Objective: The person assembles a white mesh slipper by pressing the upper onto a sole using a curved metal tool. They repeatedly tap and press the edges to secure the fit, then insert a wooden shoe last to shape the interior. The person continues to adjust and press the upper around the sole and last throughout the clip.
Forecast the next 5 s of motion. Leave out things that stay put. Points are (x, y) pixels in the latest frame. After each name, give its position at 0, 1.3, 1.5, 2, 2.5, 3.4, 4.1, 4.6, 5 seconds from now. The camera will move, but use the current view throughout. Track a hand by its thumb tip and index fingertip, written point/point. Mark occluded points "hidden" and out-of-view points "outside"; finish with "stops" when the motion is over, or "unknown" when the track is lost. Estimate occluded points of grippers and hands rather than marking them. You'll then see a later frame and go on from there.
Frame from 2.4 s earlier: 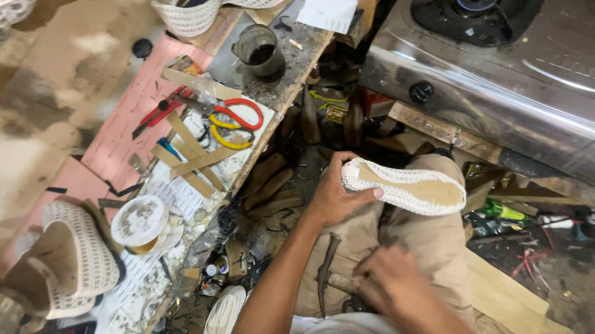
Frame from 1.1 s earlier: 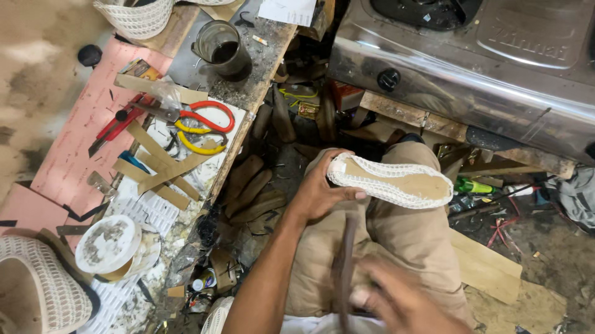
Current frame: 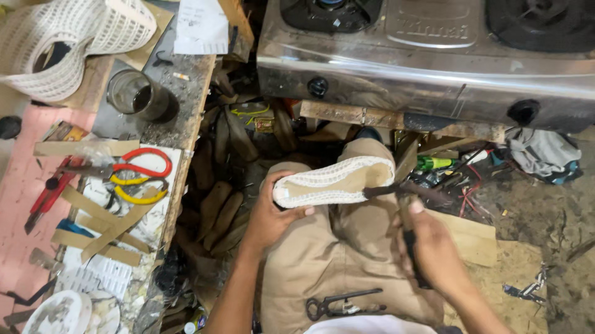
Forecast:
white mesh slipper on a last: (335, 183) (333, 184) (330, 183) (331, 185) (330, 187) (340, 137) (318, 153) (310, 173) (328, 184)
cobbler's hammer with curved head: (405, 202) (348, 200) (404, 228) (464, 194) (444, 187) (309, 293) stops
left hand: (314, 210)/(294, 175) (312, 212)/(290, 179) (309, 209)/(285, 176) (310, 211)/(286, 179) (309, 214)/(285, 180) (312, 186)/(314, 163) (254, 156)/(287, 133) (265, 156)/(300, 141) (282, 175)/(275, 149)
right hand: (423, 206)/(398, 227) (368, 211)/(359, 225) (391, 222)/(379, 244) (454, 190)/(423, 203) (433, 187)/(405, 202) (376, 149)/(356, 148) (352, 166)/(346, 150) (320, 224)/(336, 168) (348, 202)/(342, 162)

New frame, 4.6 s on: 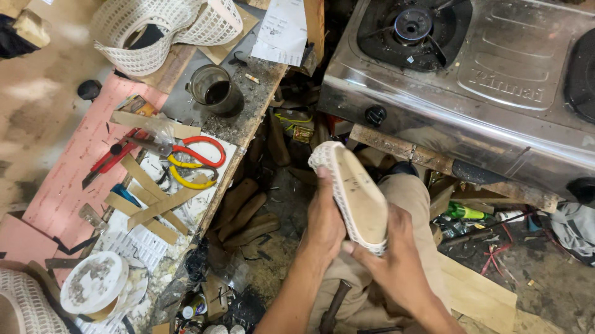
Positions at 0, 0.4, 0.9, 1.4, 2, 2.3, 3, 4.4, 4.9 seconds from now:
white mesh slipper on a last: (353, 197) (370, 211) (343, 277) (335, 277) (335, 277) (339, 278) (337, 285) (351, 261) (395, 213)
left hand: (316, 171)/(350, 163) (333, 194)/(326, 165) (336, 203)/(353, 219) (324, 205)/(342, 220) (325, 203)/(347, 219) (329, 204)/(350, 220) (330, 208)/(357, 214) (318, 186)/(331, 196) (369, 231)/(358, 197)
right hand: (353, 248)/(380, 198) (385, 234)/(384, 192) (375, 224)/(360, 209) (349, 226)/(333, 208) (352, 234)/(331, 217) (358, 239)/(339, 222) (357, 247)/(335, 222) (345, 267)/(361, 209) (352, 310)/(354, 295)

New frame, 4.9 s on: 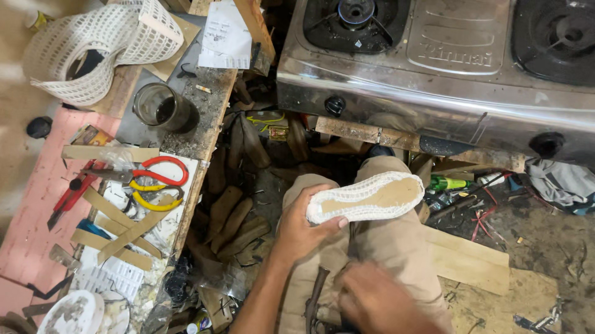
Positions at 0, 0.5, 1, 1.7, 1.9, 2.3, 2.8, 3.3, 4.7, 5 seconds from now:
white mesh slipper on a last: (366, 199) (366, 207) (362, 201) (358, 206) (366, 205) (365, 205) (304, 175) (296, 218) (221, 236) (233, 226)
cobbler's hammer with curved head: (318, 304) (480, 241) (368, 214) (379, 224) (394, 224) (434, 199) (293, 303) (293, 303) (289, 319) (295, 319)
left hand: (344, 221)/(329, 189) (342, 228)/(327, 197) (340, 227)/(322, 193) (332, 232)/(322, 194) (349, 241)/(360, 188) (358, 220)/(358, 188) (296, 184)/(312, 150) (219, 163)/(270, 144) (185, 209)/(206, 189) (194, 184)/(221, 170)
right hand: (343, 300)/(343, 285) (373, 260)/(380, 229) (371, 230)/(361, 243) (385, 237)/(383, 263) (410, 234)/(396, 265) (435, 216)/(414, 234) (333, 317)/(317, 290) (330, 276)/(329, 234) (332, 313)/(335, 306) (336, 333)/(339, 325)

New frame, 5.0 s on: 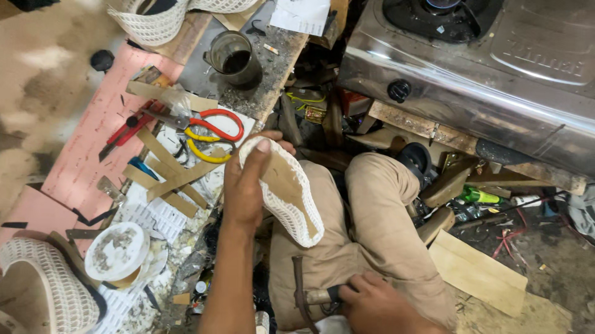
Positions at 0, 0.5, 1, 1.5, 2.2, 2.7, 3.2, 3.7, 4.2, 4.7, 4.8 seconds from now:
white mesh slipper on a last: (284, 191) (280, 200) (304, 216) (296, 209) (286, 248) (276, 257) (289, 234) (377, 210) (397, 217) (386, 198) (387, 198)
black metal pincers: hidden (334, 328) (347, 236) (342, 235) (226, 123) (180, 145) (202, 131) stops
tan cardboard strip: (183, 177) (183, 177) (183, 177) (183, 177) (183, 177) (183, 177) (183, 157) (454, 24) (478, 9) (376, 197) (375, 197)
left hand: (257, 141)/(280, 134) (251, 149)/(279, 155) (325, 197)/(330, 183) (315, 198)/(321, 184) (278, 240)/(292, 227) (276, 262)/(290, 237) (324, 248)/(279, 207) (380, 240)/(383, 190) (357, 224)/(362, 188) (365, 213)/(351, 174) (365, 211)/(350, 176)
right hand: (351, 318)/(355, 312) outside (339, 246)/(329, 250) (332, 243)/(337, 251) (235, 139)/(239, 118) (194, 145)/(190, 139) (178, 158)/(171, 152) (461, 0)/outside (477, 22)/(466, 21) (403, 204)/(393, 196) (400, 202)/(389, 194)

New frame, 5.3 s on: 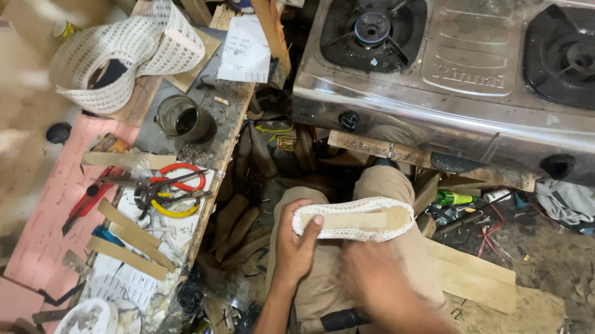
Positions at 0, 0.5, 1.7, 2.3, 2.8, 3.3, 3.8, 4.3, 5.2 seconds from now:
white mesh slipper on a last: (353, 220) (348, 219) (351, 218) (351, 207) (257, 215) (25, 269) (27, 247) (25, 276) (25, 276)
cobbler's hammer with curved head: (316, 325) (401, 266) (365, 241) (326, 328) (333, 284) stops
tan cardboard strip: (351, 221) (344, 222) (345, 226) (363, 208) hidden hidden hidden hidden hidden
bare wooden shoe last with insole: hidden hidden hidden hidden hidden hidden hidden (443, 99) (379, 11)
left hand: (320, 218)/(312, 203) (315, 218)/(306, 204) (301, 213)/(302, 207) (361, 237)/(363, 186) (286, 276)/(210, 232) (15, 280)/(4, 261) (79, 253)/(45, 223) (254, 202)/(265, 143) (356, 193)/(353, 183)
right hand: (340, 277)/(347, 262) (371, 263)/(363, 226) (368, 263)/(373, 251) (353, 304)/(348, 288) (287, 316)/(278, 247) (393, 254)/(381, 222) (458, 67)/outside (429, 194)/(587, 27) (372, 7)/(376, 9)

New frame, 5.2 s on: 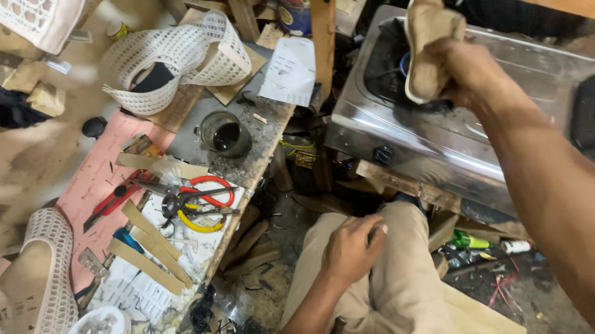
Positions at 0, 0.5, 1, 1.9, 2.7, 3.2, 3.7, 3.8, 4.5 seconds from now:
bare wooden shoe last with insole: (430, 51) (435, 49) (402, 187) (398, 262) (377, 265) (383, 264) (391, 263) (401, 265) (423, 271)
loose white mesh upper: (141, 76) (141, 76) (141, 76) (141, 76) (141, 76) (153, 72) (122, 120) (159, 150) (327, 260)
left hand: (383, 229)/(379, 217) (397, 216)/(393, 211) (358, 183)/(381, 169) (380, 298)/(383, 252) (236, 193)/(231, 172) (148, 103)/(134, 93) (129, 145)/(120, 141) (179, 195)/(165, 185) (271, 303)/(270, 295)
right hand: (425, 48)/(425, 48) (430, 44)/(431, 38) (420, 205)/(419, 177) (450, 249)/(436, 234) (433, 259)/(434, 253) (443, 260)/(444, 256) (425, 246)/(427, 229) (372, 269)/(368, 244) (392, 291)/(387, 282)

